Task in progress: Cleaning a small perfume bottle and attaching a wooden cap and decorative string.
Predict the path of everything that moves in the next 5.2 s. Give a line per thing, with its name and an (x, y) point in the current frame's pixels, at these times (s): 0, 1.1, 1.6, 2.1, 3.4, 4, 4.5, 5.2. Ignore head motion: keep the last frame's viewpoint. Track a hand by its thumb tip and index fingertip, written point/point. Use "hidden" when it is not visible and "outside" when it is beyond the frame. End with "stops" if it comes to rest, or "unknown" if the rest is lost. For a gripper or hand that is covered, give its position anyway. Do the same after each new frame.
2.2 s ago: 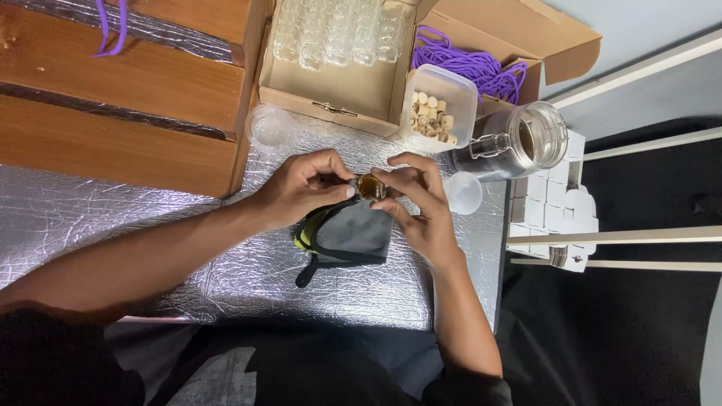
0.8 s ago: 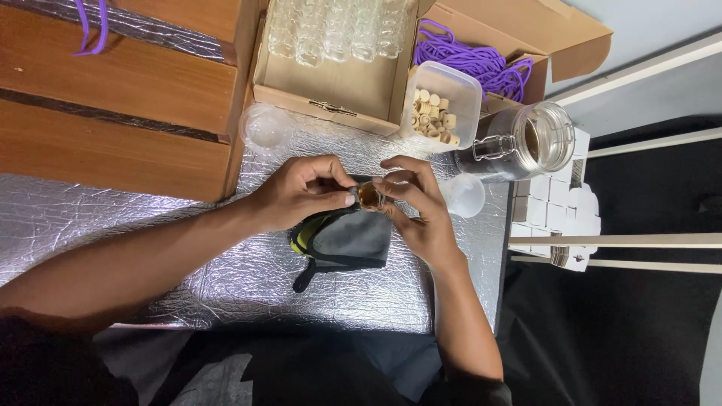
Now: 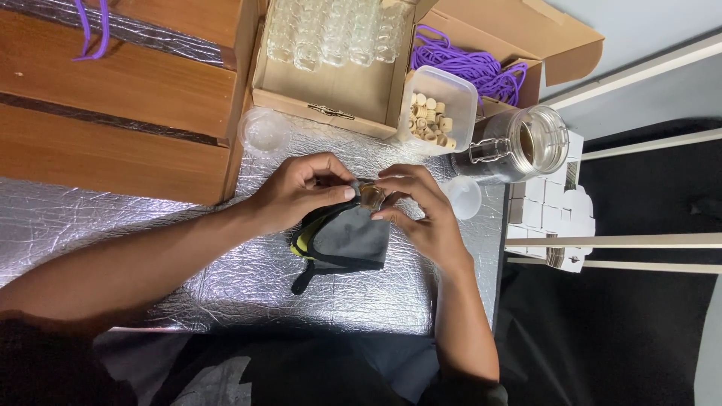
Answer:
left hand: (350, 193)/(353, 183) (350, 193)/(358, 185) (350, 191)/(355, 182) (351, 196)/(354, 184) (353, 200)/(359, 178) (354, 210)/(364, 189) (354, 201)/(362, 192) (353, 203)/(363, 189)
right hand: (374, 211)/(374, 180) (373, 214)/(378, 184) (369, 210)/(374, 181) (372, 205)/(372, 185) (359, 218)/(364, 175) (358, 214)/(362, 175) (354, 209)/(363, 175) (355, 208)/(365, 173)

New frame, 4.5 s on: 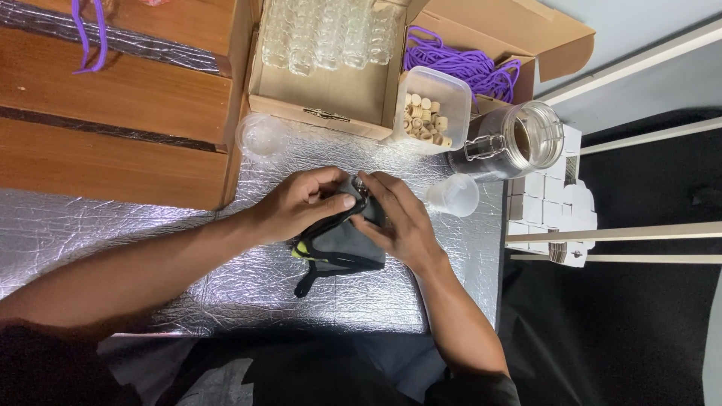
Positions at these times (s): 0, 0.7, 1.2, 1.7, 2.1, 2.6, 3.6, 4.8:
left hand: (353, 201)/(360, 193) (352, 203)/(362, 189) (350, 197)/(356, 193) (353, 205)/(353, 197) (356, 212)/(362, 191) (346, 202)/(354, 198) (354, 212)/(355, 190) (350, 216)/(358, 203)

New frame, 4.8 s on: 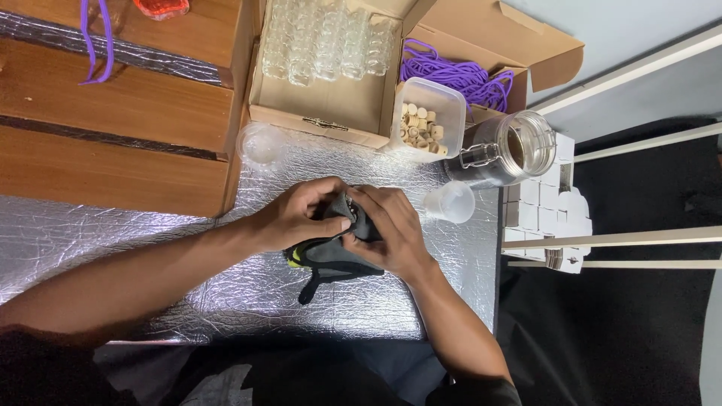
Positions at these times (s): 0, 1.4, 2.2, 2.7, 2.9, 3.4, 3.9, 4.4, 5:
left hand: (347, 223)/(355, 210) (348, 209)/(354, 211) (353, 229)/(359, 204) (348, 206)/(357, 202) (351, 224)/(359, 203) (346, 205)/(359, 202) (359, 232)/(364, 200) (347, 204)/(366, 191) (348, 213)/(354, 203)
right hand: (343, 221)/(350, 194) (349, 222)/(360, 190) (349, 221)/(357, 190) (348, 220)/(360, 185) (347, 224)/(353, 188) (349, 225)/(358, 187) (345, 224)/(354, 192) (351, 215)/(361, 177) (345, 218)/(364, 181)

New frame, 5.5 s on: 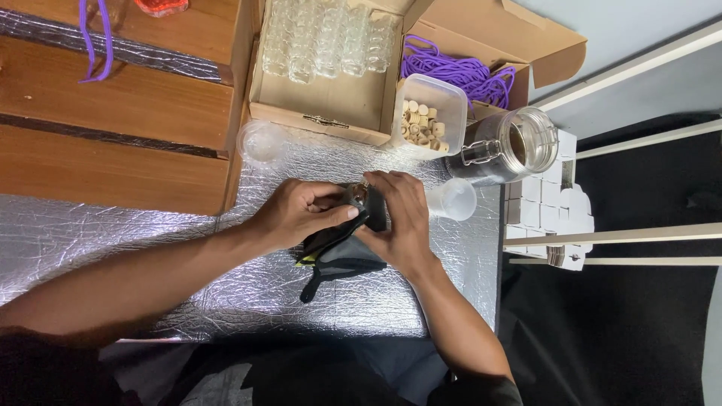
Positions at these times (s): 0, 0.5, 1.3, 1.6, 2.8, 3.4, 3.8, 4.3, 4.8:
right hand: (343, 213)/(367, 175) (344, 215)/(367, 177) (339, 212)/(360, 185) (340, 210)/(359, 188) (344, 209)/(348, 187) (352, 212)/(363, 176) (346, 211)/(358, 179) stops

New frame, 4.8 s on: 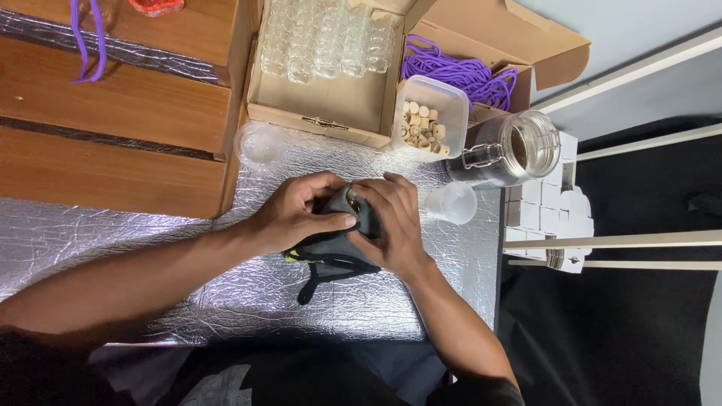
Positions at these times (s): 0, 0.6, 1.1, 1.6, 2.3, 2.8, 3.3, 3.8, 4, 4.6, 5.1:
left hand: (351, 221)/(357, 198) (353, 221)/(360, 197) (348, 213)/(358, 196) (348, 204)/(356, 205) (350, 205)/(355, 203) (349, 209)/(350, 202) (352, 206)/(356, 203) (354, 219)/(365, 210) (347, 223)/(363, 203) (346, 208)/(363, 208) (347, 222)/(365, 204)
right hand: (341, 220)/(355, 188) (345, 215)/(360, 184) (347, 212)/(364, 181) (347, 213)/(362, 181) (344, 216)/(359, 182) (338, 223)/(348, 192) (350, 215)/(368, 183) (345, 219)/(361, 186) (342, 222)/(359, 191) (347, 215)/(358, 181) (357, 207)/(374, 177)

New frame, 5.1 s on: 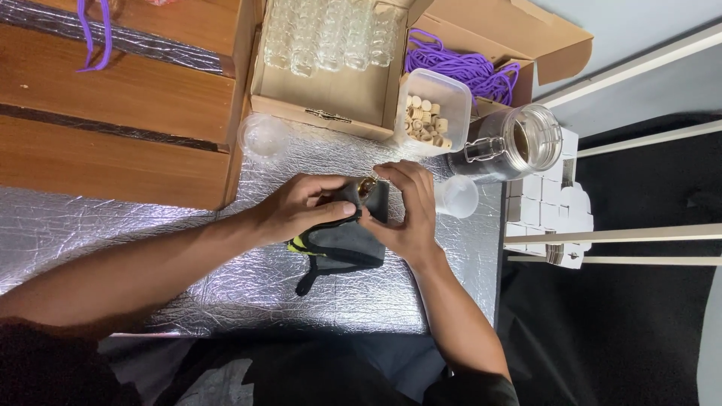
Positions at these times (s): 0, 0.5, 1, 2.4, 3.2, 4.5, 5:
small glass bottle of amber perfume: (367, 186) (363, 189) (355, 193) (358, 194) (361, 189) (369, 165) (367, 163)
left hand: (351, 213)/(368, 196) (352, 206)/(364, 191) (357, 213)/(364, 198) (353, 201)/(363, 197) (356, 210)/(358, 192) (334, 225)/(363, 179) (343, 210)/(344, 203)
right hand: (361, 199)/(378, 169) (359, 204)/(371, 172) (354, 211)/(364, 179) (352, 210)/(362, 181) (378, 190)/(368, 170) (386, 175)/(373, 180) (376, 181)/(387, 196)

